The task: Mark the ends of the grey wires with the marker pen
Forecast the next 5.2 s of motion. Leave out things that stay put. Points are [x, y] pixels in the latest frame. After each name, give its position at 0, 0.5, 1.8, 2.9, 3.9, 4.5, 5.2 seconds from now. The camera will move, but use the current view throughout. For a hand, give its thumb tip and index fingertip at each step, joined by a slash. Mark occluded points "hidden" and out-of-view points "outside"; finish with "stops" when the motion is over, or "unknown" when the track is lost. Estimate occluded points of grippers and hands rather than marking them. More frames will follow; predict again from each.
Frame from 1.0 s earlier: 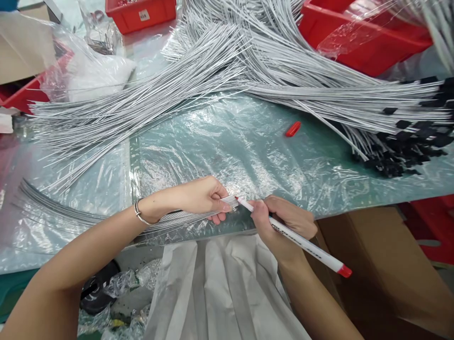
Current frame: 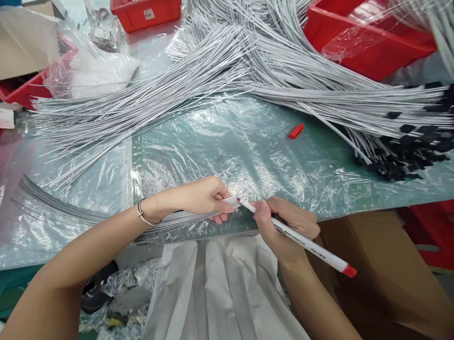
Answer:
white marker pen with red end: [297, 238] [300, 238] [308, 237] [307, 241] [304, 240] [302, 240] [316, 240]
left hand: [237, 212]/[228, 218] [235, 211]/[228, 219] [237, 212]/[228, 220] [237, 211]/[227, 220] [236, 209]/[231, 204] [236, 209]/[231, 205] [236, 210]/[231, 209]
right hand: [258, 204]/[258, 222] [259, 204]/[260, 223] [264, 204]/[261, 220] [261, 209]/[268, 228] [263, 205]/[260, 222] [261, 206]/[261, 225] [276, 205]/[265, 214]

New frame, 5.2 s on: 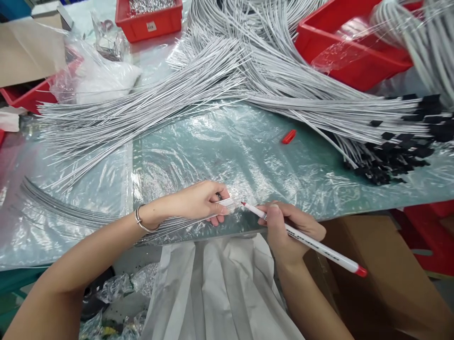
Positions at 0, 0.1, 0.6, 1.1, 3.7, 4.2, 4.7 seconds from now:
white marker pen with red end: [304, 239] [314, 235] [329, 208] [339, 192] [290, 158] [287, 153] [288, 160]
red pen cap: [289, 137] [289, 137] [289, 137] [289, 137] [279, 145] stops
small bunch of grey wires: [129, 229] [127, 227] [82, 132] [99, 122] hidden hidden hidden
large bundle of grey wires: [148, 109] [148, 109] [148, 109] [148, 109] [128, 112] [133, 114] [132, 111]
left hand: [231, 212]/[227, 211] [231, 212]/[223, 217] [206, 44]/[199, 65] [219, 66]/[215, 71] [180, 130]/[165, 88] [167, 115]/[165, 93] [162, 112]/[165, 97]
right hand: [268, 206]/[258, 215] [283, 205]/[270, 213] [321, 188]/[301, 201] [337, 168]/[305, 172] [296, 146]/[274, 150] [295, 146]/[276, 136] [290, 149]/[273, 140]

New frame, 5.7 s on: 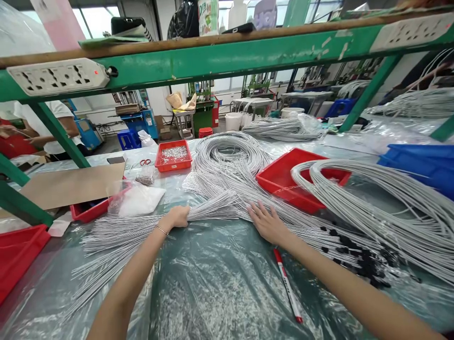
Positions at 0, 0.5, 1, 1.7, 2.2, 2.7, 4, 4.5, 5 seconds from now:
large bundle of grey wires: [163, 222] [164, 227] [167, 234] [173, 235] outside [115, 142] [139, 131] [141, 145] [139, 166]
left hand: [190, 221]/[187, 215] [187, 229]/[187, 220] [186, 237]/[187, 228] [170, 240]/[176, 229] [41, 146]/[12, 130] [114, 94]/[85, 71] [160, 137]/[134, 117] [159, 162]/[136, 143] [148, 170]/[132, 157]
right hand: [257, 220]/[247, 209] [256, 220]/[248, 210] [256, 223]/[248, 213] [257, 226]/[250, 216] [179, 255]/[179, 187] [146, 264]/[147, 219] [161, 247]/[165, 242] [160, 249]/[165, 245] [158, 258]/[160, 245]

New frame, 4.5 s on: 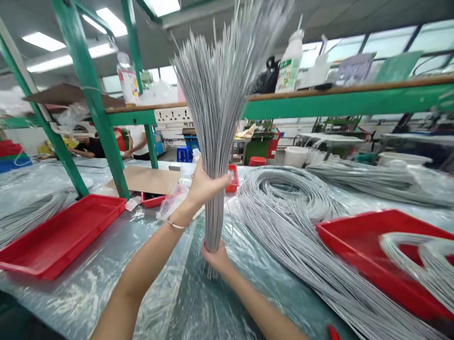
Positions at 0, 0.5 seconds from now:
large bundle of grey wires: [215, 161] [208, 174]
left hand: [231, 175]/[219, 159] [218, 178]/[211, 167]

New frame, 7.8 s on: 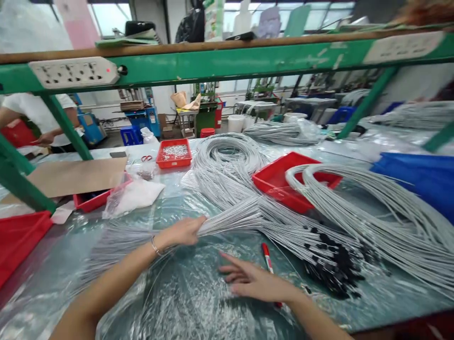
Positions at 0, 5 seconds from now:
large bundle of grey wires: [176, 232] [162, 272]

